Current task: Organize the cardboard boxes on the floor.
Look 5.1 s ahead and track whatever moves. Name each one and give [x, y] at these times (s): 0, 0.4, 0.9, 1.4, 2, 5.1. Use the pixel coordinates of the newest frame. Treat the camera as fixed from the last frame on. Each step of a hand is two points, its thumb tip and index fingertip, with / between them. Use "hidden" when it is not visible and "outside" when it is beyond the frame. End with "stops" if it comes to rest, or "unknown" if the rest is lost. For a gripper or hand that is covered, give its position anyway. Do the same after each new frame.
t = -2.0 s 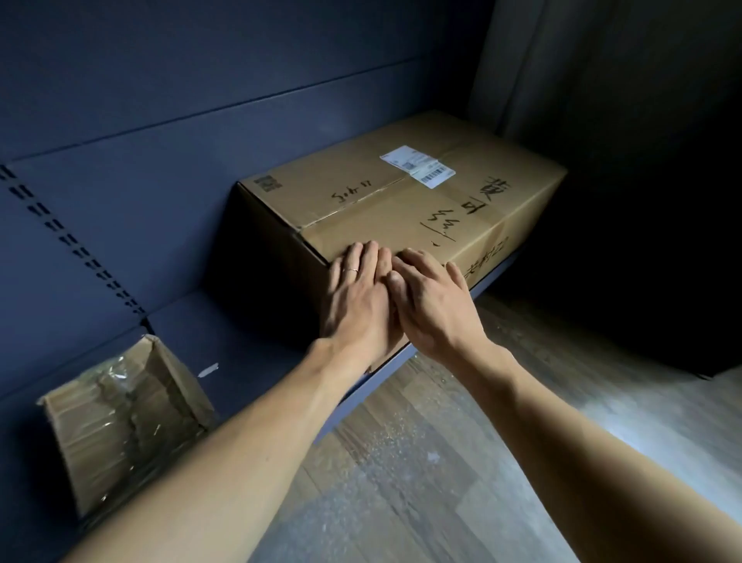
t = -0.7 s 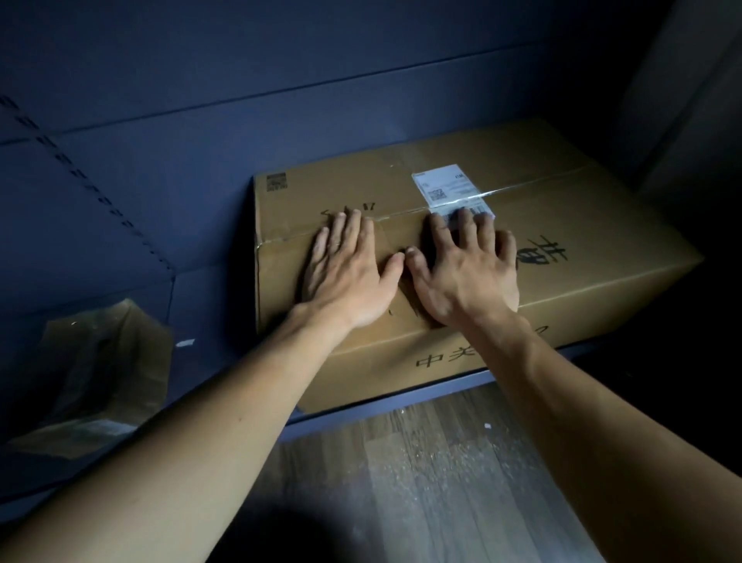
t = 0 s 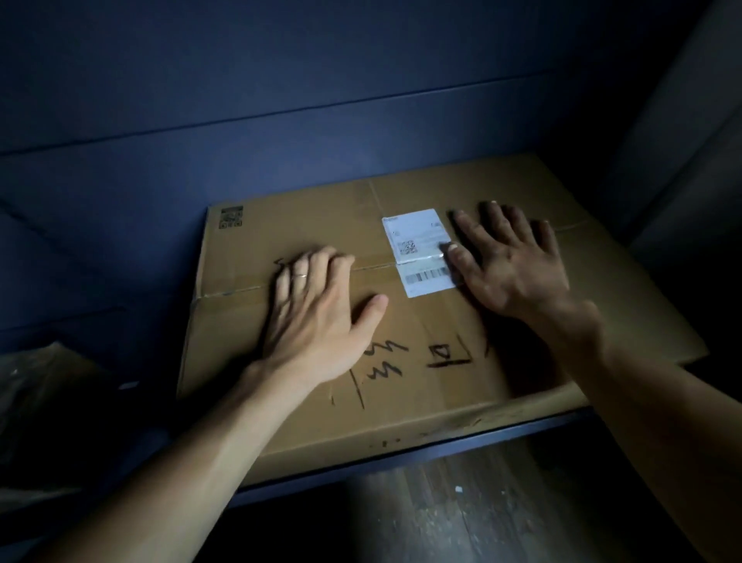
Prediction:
large cardboard box with handwritten characters: [412, 308] [418, 299] [418, 300] [419, 308] [411, 315] [398, 285]
left hand: [379, 295]/[351, 262] [382, 258]/[340, 219] [380, 255]/[341, 220] [377, 271]/[344, 234] [242, 327]/[213, 318] [38, 377]/[115, 342]
right hand: [452, 242]/[460, 207] [483, 226]/[484, 196] [477, 225]/[483, 195] [491, 229]/[513, 211] [579, 251]/[615, 259] [601, 362]/[635, 347]

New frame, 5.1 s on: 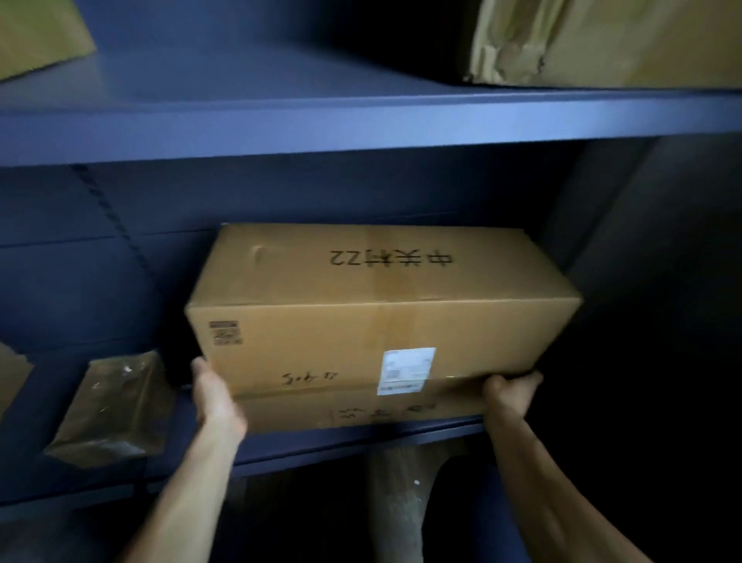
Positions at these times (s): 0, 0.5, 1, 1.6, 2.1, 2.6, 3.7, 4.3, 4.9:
large cardboard box with handwritten characters: [380, 325] [354, 314] [326, 301] [383, 339] [385, 370] [387, 356] [392, 333] [381, 334] [381, 334]

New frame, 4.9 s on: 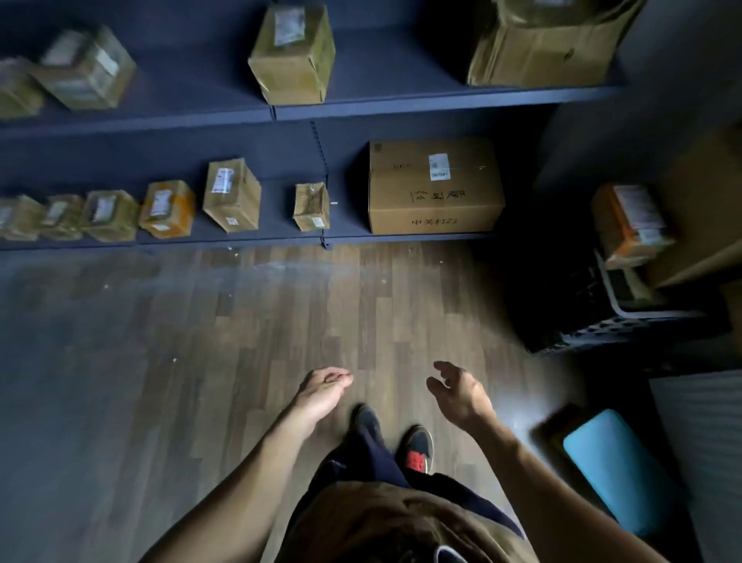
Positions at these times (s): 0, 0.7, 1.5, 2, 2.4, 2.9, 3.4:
left hand: [352, 382]/[354, 379] [456, 417]/[464, 399] outside outside outside outside outside
right hand: [430, 382]/[435, 366] [452, 443]/[468, 404] outside outside outside outside outside

